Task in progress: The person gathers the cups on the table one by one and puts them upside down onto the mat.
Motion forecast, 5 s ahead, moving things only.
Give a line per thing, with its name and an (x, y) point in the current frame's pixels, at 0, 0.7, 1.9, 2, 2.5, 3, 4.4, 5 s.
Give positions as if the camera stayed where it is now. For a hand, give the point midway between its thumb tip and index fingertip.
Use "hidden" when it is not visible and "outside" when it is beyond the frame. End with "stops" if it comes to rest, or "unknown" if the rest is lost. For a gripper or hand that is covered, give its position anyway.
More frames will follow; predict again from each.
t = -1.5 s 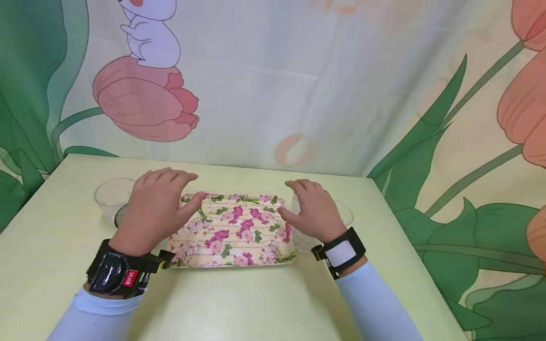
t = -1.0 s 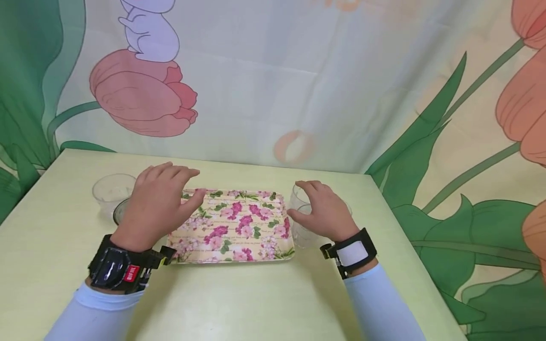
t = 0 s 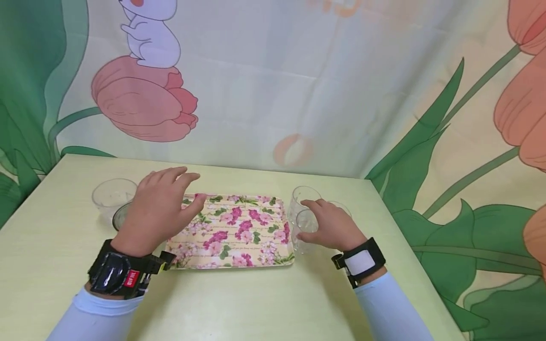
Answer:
clear faceted glass cup: (305, 233) (304, 231) (301, 216) (299, 215) (290, 209) (282, 203) (251, 203) (245, 205)
left hand: (203, 185) (203, 187) (204, 185) (204, 185) (205, 186) (209, 189) (220, 199) (227, 204)
right hand: (290, 213) (288, 216) (288, 207) (287, 205) (281, 200) (276, 197) (252, 197) (247, 198)

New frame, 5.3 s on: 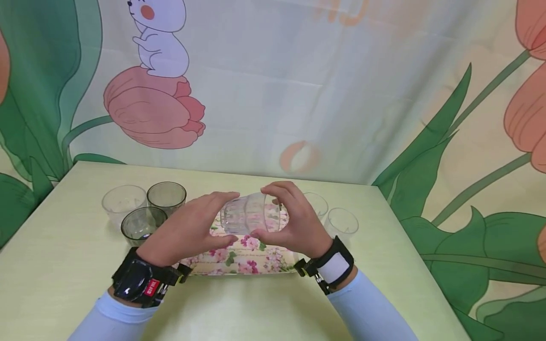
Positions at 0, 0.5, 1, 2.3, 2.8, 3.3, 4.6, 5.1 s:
clear faceted glass cup: (251, 214) (248, 215) (246, 214) (244, 216) (241, 215) (234, 215) (229, 219) (228, 220)
right hand: (253, 207) (251, 209) (255, 208) (252, 212) (250, 212) (254, 206) (266, 197) (265, 198)

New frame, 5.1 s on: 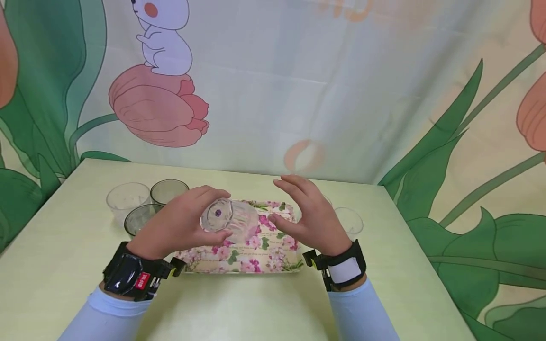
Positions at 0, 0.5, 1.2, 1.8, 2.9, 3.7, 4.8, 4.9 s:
clear faceted glass cup: (229, 219) (223, 212) (218, 206) (209, 207) (204, 209) (211, 206) stops
left hand: (229, 211) (224, 203) (220, 197) (216, 194) (214, 193) (223, 185) (234, 189) (234, 189)

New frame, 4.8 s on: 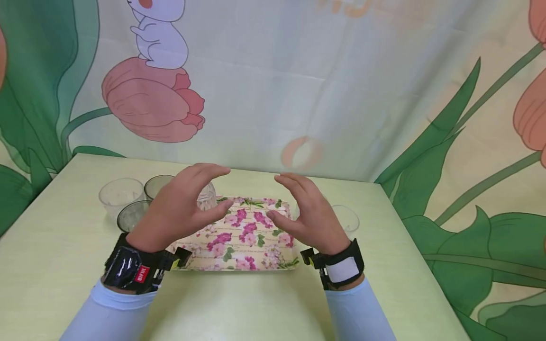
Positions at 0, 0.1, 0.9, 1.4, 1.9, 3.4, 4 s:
right hand: (266, 194) (267, 193) (268, 193) (267, 193) (266, 193) (303, 198) (312, 202)

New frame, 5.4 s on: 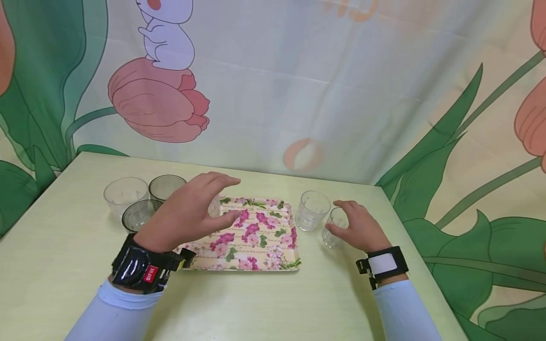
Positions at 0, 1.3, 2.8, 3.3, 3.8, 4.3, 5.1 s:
clear faceted glass cup: (337, 228) (336, 227) (331, 221) (316, 217) (301, 214) (277, 213) (238, 217)
right hand: (318, 209) (320, 210) (316, 204) (308, 202) (296, 198) (282, 197) (267, 197)

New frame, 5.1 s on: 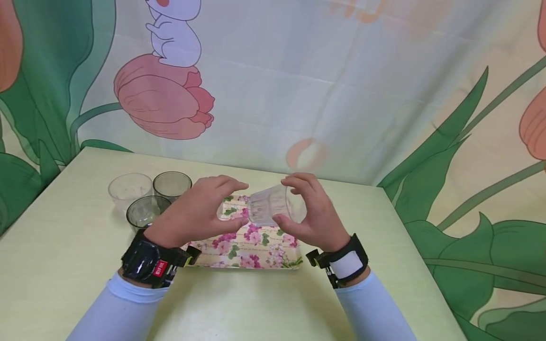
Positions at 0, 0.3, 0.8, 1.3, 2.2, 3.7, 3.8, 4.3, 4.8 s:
clear faceted glass cup: (275, 206) (272, 206) (269, 205) (267, 205) (261, 204) (253, 210) (252, 210) (247, 210) (243, 211)
right hand: (272, 196) (272, 195) (272, 195) (272, 196) (269, 203) (257, 210) (258, 209) (272, 199) (278, 194)

